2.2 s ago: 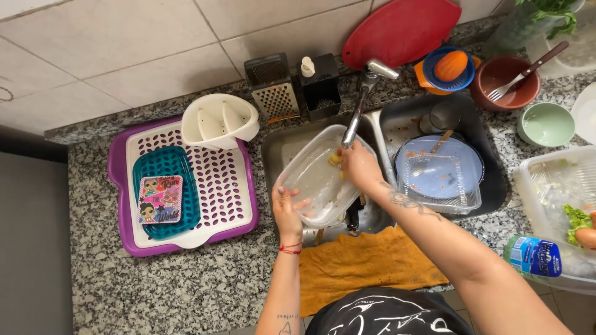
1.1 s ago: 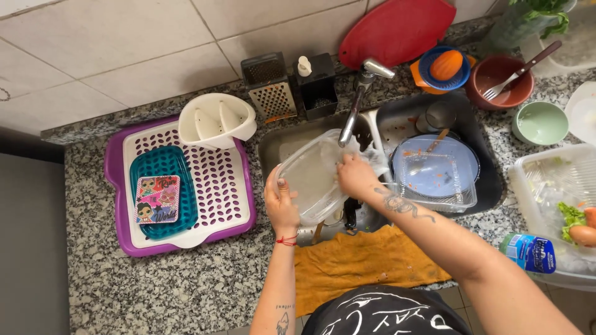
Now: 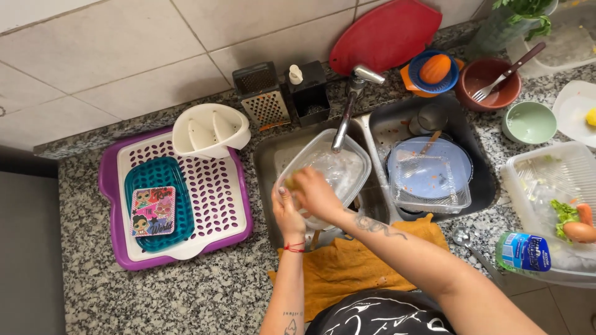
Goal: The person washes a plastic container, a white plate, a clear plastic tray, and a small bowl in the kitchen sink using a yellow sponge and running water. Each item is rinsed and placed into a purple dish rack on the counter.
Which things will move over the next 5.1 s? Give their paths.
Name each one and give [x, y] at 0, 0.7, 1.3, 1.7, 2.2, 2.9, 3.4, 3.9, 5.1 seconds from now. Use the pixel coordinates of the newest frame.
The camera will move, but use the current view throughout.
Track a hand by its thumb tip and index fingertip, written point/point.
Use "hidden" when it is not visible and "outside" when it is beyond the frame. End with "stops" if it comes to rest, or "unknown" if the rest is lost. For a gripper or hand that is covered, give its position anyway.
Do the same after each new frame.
clear plastic container: [325, 177] [317, 203] [308, 190] [311, 181] [315, 189] [313, 179] [318, 175] [375, 164] [287, 185]
yellow sponge: [292, 183] [316, 160] [321, 171] [323, 173] [325, 178] [349, 193] [368, 205] stops
left hand: [276, 188]/[277, 180] [280, 191]/[277, 186] [284, 182]/[277, 173] [281, 180]/[273, 172] [312, 205]/[300, 201] [266, 188]/[279, 188] [267, 159]/[275, 187] [335, 159]/[322, 140] [269, 223]/[279, 220]
right hand: [297, 195]/[294, 182] [328, 157]/[323, 150] [328, 181]/[328, 172] [303, 202]/[309, 211] [321, 208]/[316, 175] [336, 159]/[341, 151] [353, 154]/[359, 150] [386, 163]/[406, 159] [315, 169]/[314, 160]

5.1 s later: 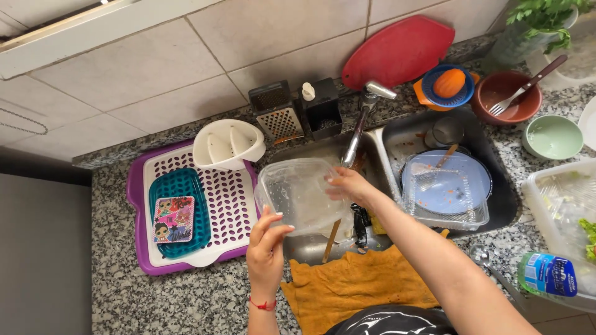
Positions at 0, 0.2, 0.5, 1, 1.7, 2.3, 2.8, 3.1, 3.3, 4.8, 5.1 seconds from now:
clear plastic container: [301, 196] [315, 201] [379, 195] [323, 205] [345, 185] [371, 193] [326, 209] [334, 184] [360, 173] [344, 197] [385, 171]
left hand: [281, 233]/[291, 230] [268, 238]/[276, 223] [340, 229]/[332, 214] [270, 201]/[265, 196] [304, 183]/[300, 167] [336, 222]/[327, 215] [306, 218]/[305, 208] [286, 194]/[286, 193] [313, 175]/[309, 173] [327, 179]/[309, 174] [363, 172]/[351, 159]
right hand: [328, 181]/[328, 172] [345, 181]/[348, 172] [396, 161]/[406, 158] [366, 185]/[354, 184] [387, 199]/[389, 184] [406, 178]/[395, 161] [357, 172]/[345, 177] [368, 164]/[365, 164] [403, 151]/[399, 150] [387, 204]/[377, 204] [418, 167]/[408, 176]

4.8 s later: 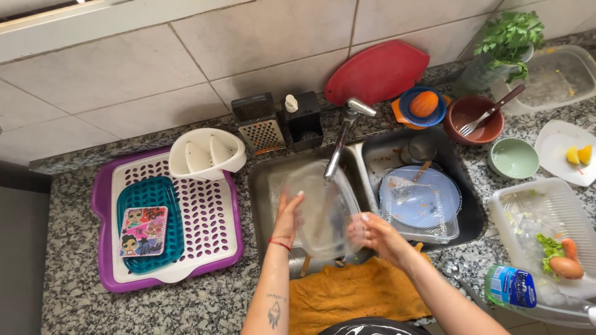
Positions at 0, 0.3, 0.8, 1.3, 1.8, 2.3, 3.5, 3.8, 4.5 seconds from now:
clear plastic container: [321, 209] [361, 184] [318, 213] [319, 207] [342, 228] [335, 233] [280, 197] [319, 202] [313, 233]
left hand: [304, 191]/[286, 185] [341, 184]/[328, 171] [272, 191]/[276, 194] [288, 187]/[301, 184] [325, 185]/[332, 187] [295, 190]/[308, 190] [269, 196]/[268, 185] [357, 225]/[358, 220] [319, 264]/[290, 222]
right hand: [363, 216]/[354, 216] [392, 180]/[384, 188] [335, 181]/[332, 193] [324, 167]/[318, 157] [330, 164]/[334, 174] [305, 178]/[303, 175] [348, 209]/[342, 200] [354, 198]/[364, 179] [365, 231]/[360, 223]

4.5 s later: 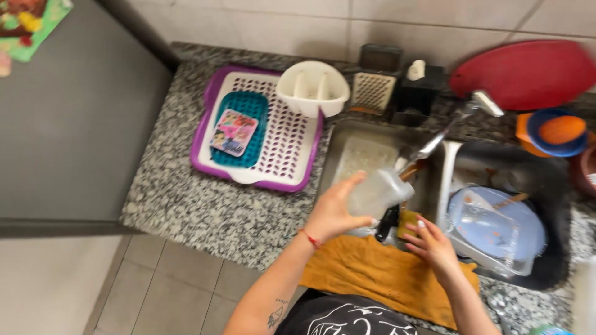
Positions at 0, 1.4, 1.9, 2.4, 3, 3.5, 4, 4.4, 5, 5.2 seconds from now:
clear plastic container: [377, 197] [239, 115] stops
clear plastic container: outside outside outside outside [381, 197] [364, 188] [407, 203] [394, 195] [383, 178] [387, 177]
yellow sponge: [408, 223] [408, 223] [408, 223] [408, 223] [407, 222] [405, 208] [408, 161] [392, 149] [356, 183] [361, 178]
left hand: [375, 222]/[365, 176] [296, 197]/[296, 185] unknown
right hand: [422, 224]/[418, 217] [566, 232]/[580, 229] outside outside [405, 221]/[405, 227] [404, 216]/[412, 212] [402, 165]/[398, 164] [396, 147]/[390, 154] [365, 186]/[359, 185] [364, 188]/[359, 188]

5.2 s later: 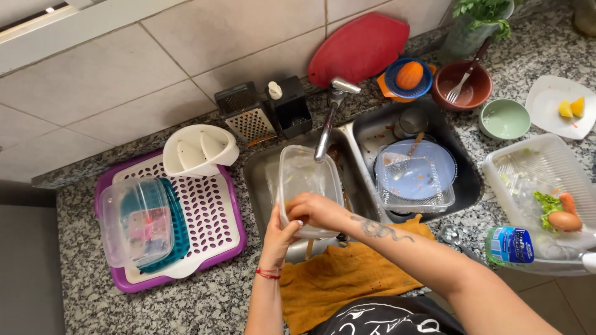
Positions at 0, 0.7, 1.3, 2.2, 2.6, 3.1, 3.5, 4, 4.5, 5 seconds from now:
clear plastic container: [310, 191] [314, 198] [314, 194] [330, 191] [333, 196] [319, 187] [309, 187] [301, 196] [311, 189] [306, 181]
yellow sponge: [290, 206] [293, 175] [298, 190] [306, 168] [311, 173] [314, 169] [314, 216] [299, 207] [299, 186] [306, 179]
left hand: [302, 221]/[284, 196] [297, 223]/[283, 197] [298, 222]/[282, 196] [307, 221]/[298, 197] [309, 223]/[303, 198] [303, 228]/[286, 192] [306, 228]/[289, 191] [294, 199]/[276, 175] [285, 197]/[274, 191] [291, 189]/[270, 180]
right hand: [297, 214]/[293, 217] [301, 181]/[296, 185] [304, 192]/[301, 186] [304, 183]/[305, 178] [310, 180]/[310, 171] [320, 177]/[310, 172] [318, 218]/[314, 217] [298, 185]/[293, 189] [313, 165]/[293, 178] [331, 193]/[327, 195]

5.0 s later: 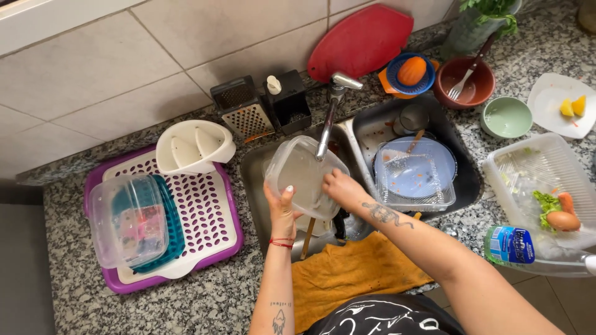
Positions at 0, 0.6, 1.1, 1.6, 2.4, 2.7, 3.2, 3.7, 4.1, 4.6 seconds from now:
clear plastic container: [305, 178] [294, 172] [288, 176] [309, 190] [353, 186] [346, 185] [295, 189] [304, 172] [341, 174] [338, 176]
yellow sponge: [306, 176] [314, 167] [308, 202] [317, 162] [344, 218] stops
left hand: [291, 186]/[269, 177] [290, 180]/[262, 164] [286, 185]/[254, 172] [289, 195]/[262, 180] [314, 220]/[310, 210] [296, 193]/[291, 180] [272, 209]/[271, 199] [251, 172]/[260, 184] [306, 167]/[293, 155] [304, 168]/[287, 156]
right hand: [330, 189]/[326, 192] [318, 173]/[315, 173] [312, 200]/[315, 197] [312, 163]/[325, 156] [364, 167]/[365, 148] [382, 176]/[391, 157] [335, 153]/[326, 159] [340, 156]/[348, 145] [367, 165]/[372, 162] [364, 180]/[378, 178]

